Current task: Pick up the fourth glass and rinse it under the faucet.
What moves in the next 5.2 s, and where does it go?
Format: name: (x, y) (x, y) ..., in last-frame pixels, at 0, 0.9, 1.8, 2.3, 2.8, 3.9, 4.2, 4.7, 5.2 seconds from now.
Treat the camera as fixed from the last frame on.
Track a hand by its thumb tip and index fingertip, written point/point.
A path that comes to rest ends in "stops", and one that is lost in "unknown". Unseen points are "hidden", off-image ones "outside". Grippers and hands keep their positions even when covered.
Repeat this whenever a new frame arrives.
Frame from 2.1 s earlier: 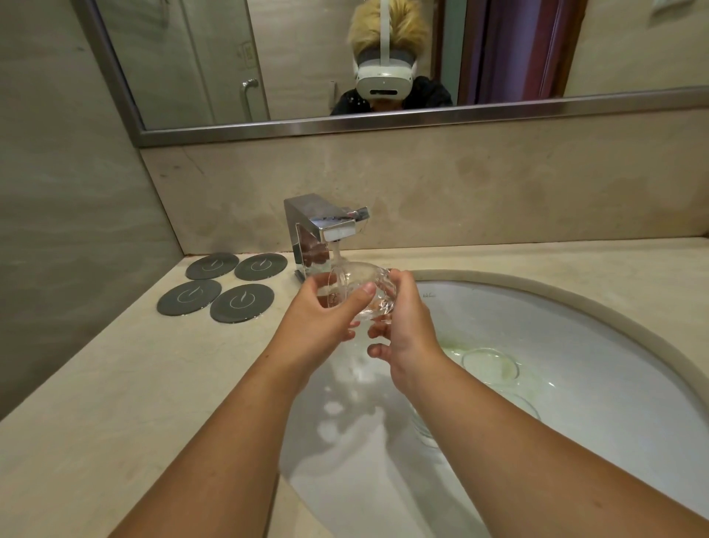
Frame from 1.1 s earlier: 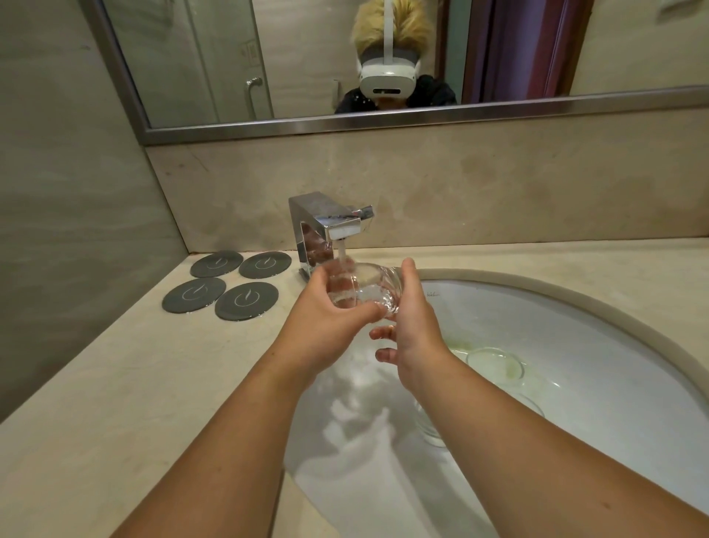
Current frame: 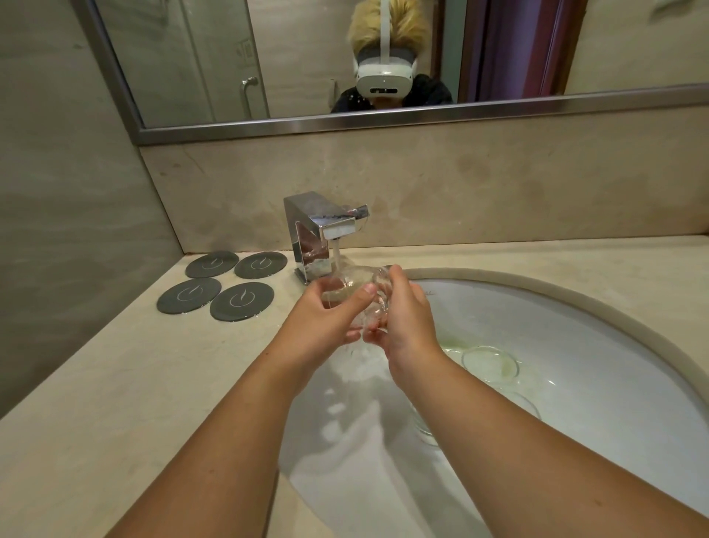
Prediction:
left hand: (383, 287)/(354, 276) (382, 297)/(351, 273) (374, 315)/(355, 266) (380, 293)/(350, 280) (386, 289)/(350, 272) (379, 293)/(345, 277) (381, 307)/(344, 264) (387, 317)/(395, 303) (380, 308)/(379, 289)
right hand: (390, 269)/(377, 280) (384, 264)/(379, 281) (378, 262)/(360, 291) (380, 264)/(369, 283) (374, 267)/(367, 290) (380, 271)/(367, 278) (382, 266)/(372, 285) (381, 268)/(377, 280) (386, 267)/(372, 282)

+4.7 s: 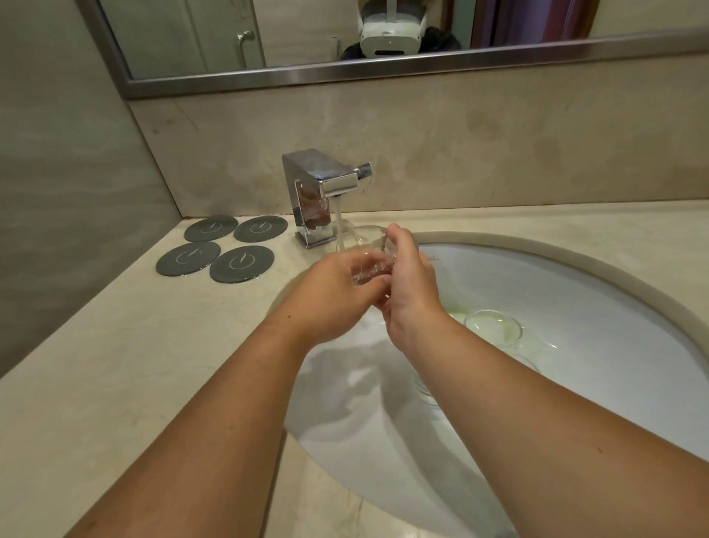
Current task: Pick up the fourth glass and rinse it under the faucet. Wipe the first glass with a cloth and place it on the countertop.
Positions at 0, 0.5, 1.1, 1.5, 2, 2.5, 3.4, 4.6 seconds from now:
clear drinking glass: (368, 251) (373, 248) (353, 251) (350, 243) (375, 240) (376, 248) (347, 253) (485, 311)
left hand: (389, 279)/(398, 264) (382, 269)/(382, 250) (369, 244)/(349, 236) (353, 234)/(333, 223) (373, 245)/(355, 244) (392, 249)/(356, 241) (367, 243)/(328, 225) (529, 355)/(492, 298)
right hand: (384, 229)/(380, 243) (389, 228)/(374, 245) (366, 231)/(366, 238) (367, 221)/(367, 233) (377, 218)/(407, 216) (383, 211)/(413, 221) (374, 142)/(356, 164) (592, 320)/(584, 256)

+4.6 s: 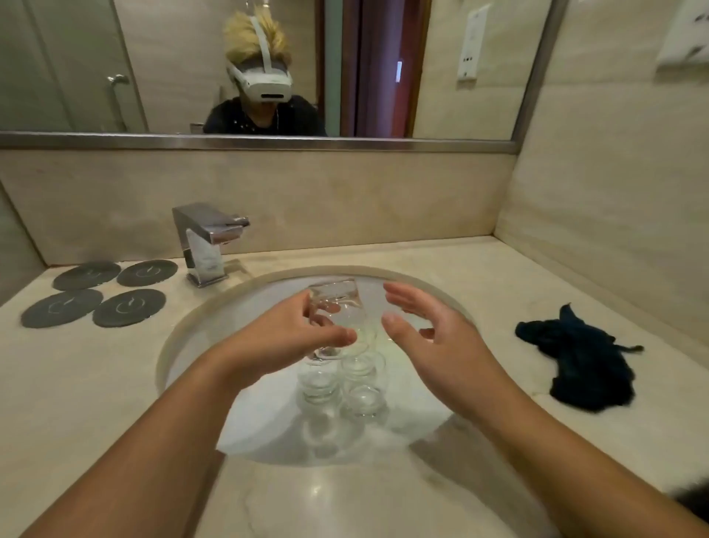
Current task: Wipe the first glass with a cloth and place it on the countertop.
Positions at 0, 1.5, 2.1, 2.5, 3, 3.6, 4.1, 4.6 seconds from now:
clear drinking glass: (338, 318) (394, 292) (377, 286) (390, 291) (386, 272) (372, 268) (382, 269) (392, 271)
dark blue cloth: (582, 357) (429, 266) (419, 278) (426, 284) (422, 289) (408, 274) (415, 282) (424, 285)
left hand: (360, 341)/(346, 310) (418, 312)/(397, 266) (388, 282)/(369, 273) (400, 288)/(381, 278) (405, 281)/(376, 260) (395, 258)/(367, 263) (396, 260)/(363, 237) (391, 257)/(376, 243)
right hand: (384, 312)/(383, 277) (422, 250)/(407, 251) (406, 267)/(388, 266) (406, 269)/(381, 273) (404, 279)/(375, 273) (409, 255)/(385, 247) (411, 257)/(385, 254) (420, 258)/(383, 264)

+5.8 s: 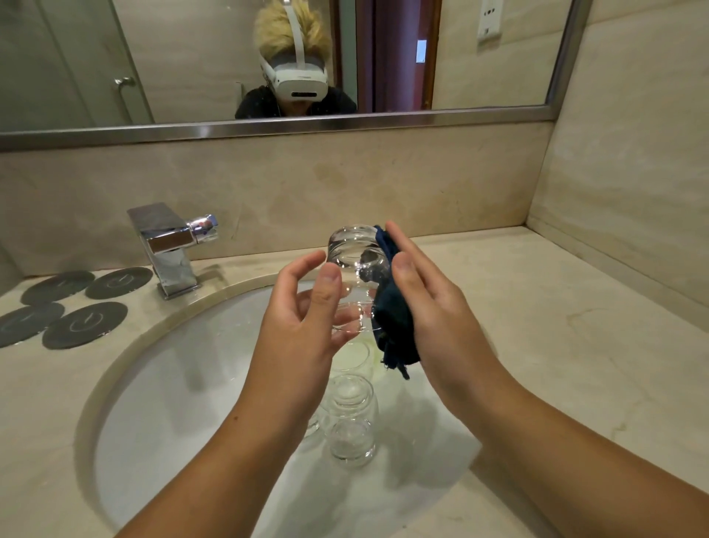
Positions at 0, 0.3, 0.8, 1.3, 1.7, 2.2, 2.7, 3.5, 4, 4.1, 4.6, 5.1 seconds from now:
clear drinking glass: (359, 278) (362, 275) (359, 283) (367, 278) (371, 277) (363, 281) (369, 283) (366, 282) (371, 282) (369, 282) (377, 277) (363, 281)
dark blue cloth: (395, 304) (397, 309) (394, 307) (402, 311) (411, 309) (400, 304) (402, 312) (401, 308) (404, 310) (401, 311) (412, 309) (399, 304)
left hand: (336, 269)/(333, 249) (352, 274)/(342, 248) (384, 270)/(350, 246) (357, 267)/(349, 234) (382, 275)/(349, 237) (377, 288)/(351, 260) (357, 273)/(348, 246) (372, 284)/(360, 275) (352, 274)/(346, 261) (355, 273)/(346, 262) (374, 279)/(355, 266) (382, 284)/(349, 259)
right hand: (391, 252)/(381, 218) (404, 252)/(388, 222) (394, 260)/(390, 223) (404, 263)/(377, 251) (407, 256)/(372, 250) (401, 258)/(393, 225) (401, 263)/(383, 242) (402, 261)/(392, 232) (404, 259)/(382, 243) (399, 257)/(391, 232) (411, 259)/(377, 255) (405, 253)/(398, 220)

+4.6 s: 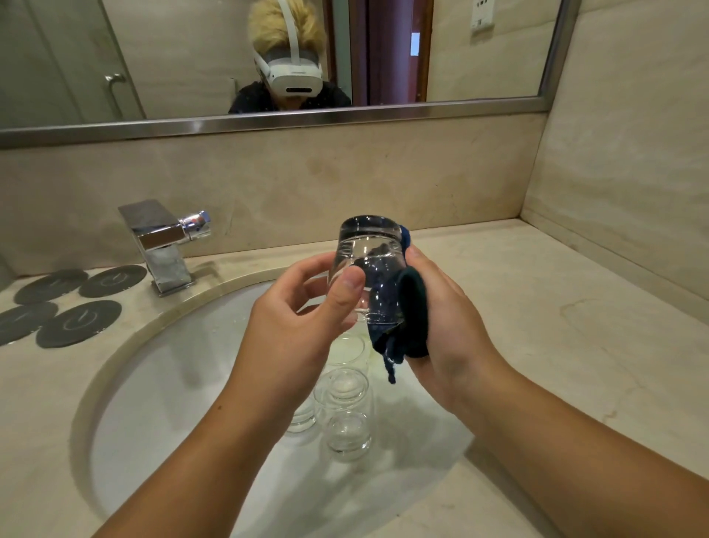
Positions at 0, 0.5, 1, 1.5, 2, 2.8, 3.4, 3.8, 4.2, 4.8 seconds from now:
dark blue cloth: (405, 302) (391, 296) (403, 300) (407, 297) (394, 293) (399, 294) (401, 299) stops
left hand: (365, 271)/(347, 259) (373, 276)/(341, 252) (360, 258)/(345, 257) (366, 267)/(357, 265) (377, 275)/(351, 270) (379, 285)/(350, 266) (350, 269)/(343, 259) (364, 265)/(343, 267) (348, 257)/(347, 264) (345, 267)/(342, 265)
right hand: (404, 251)/(369, 248) (397, 246)/(390, 213) (403, 249)/(374, 240) (405, 247)/(370, 247) (392, 247)/(388, 218) (398, 246)/(385, 221) (397, 244)/(383, 231) (400, 247)/(370, 246) (397, 250)/(375, 242) (402, 246)/(368, 249)

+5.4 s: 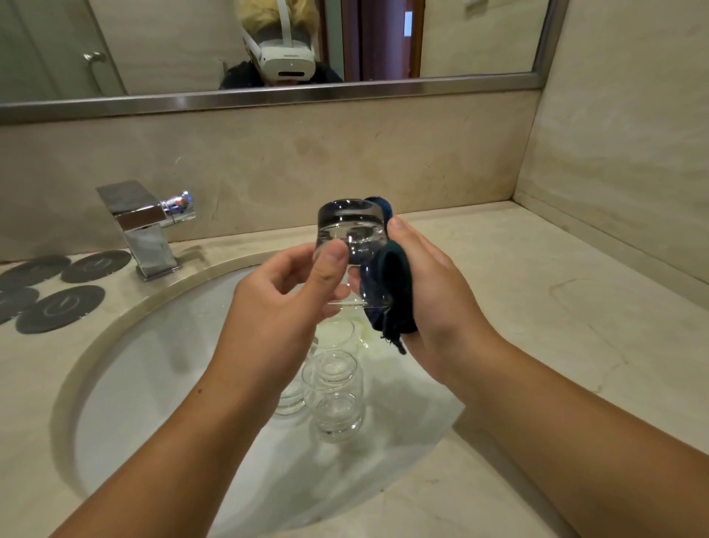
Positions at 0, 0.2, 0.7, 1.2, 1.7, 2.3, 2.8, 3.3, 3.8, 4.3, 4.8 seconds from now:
clear drinking glass: (352, 254) (354, 252) (348, 262) (349, 261) (355, 264) (350, 269) (351, 284) (291, 257) (293, 257) (314, 260) (313, 248)
dark blue cloth: (390, 281) (389, 283) (385, 276) (383, 278) (396, 281) (388, 275) (392, 286) (366, 279) (366, 295) (369, 317) (360, 307)
left hand: (337, 253)/(337, 250) (334, 246)/(331, 242) (351, 248)/(357, 257) (327, 243)/(340, 254) (361, 255)/(367, 274) (359, 263)/(334, 250) (350, 274)/(328, 250) (293, 230)/(266, 230) (290, 231)/(303, 231) (321, 244)/(325, 246) (300, 234)/(301, 215)
right hand: (389, 221)/(355, 225) (389, 225)/(353, 236) (385, 222)/(364, 207) (381, 228)/(371, 204) (388, 227)/(359, 222) (385, 229)/(371, 205) (380, 238)/(360, 225) (355, 254)/(348, 231) (357, 271)/(311, 230) (322, 316)/(298, 253) (324, 296)/(309, 246)

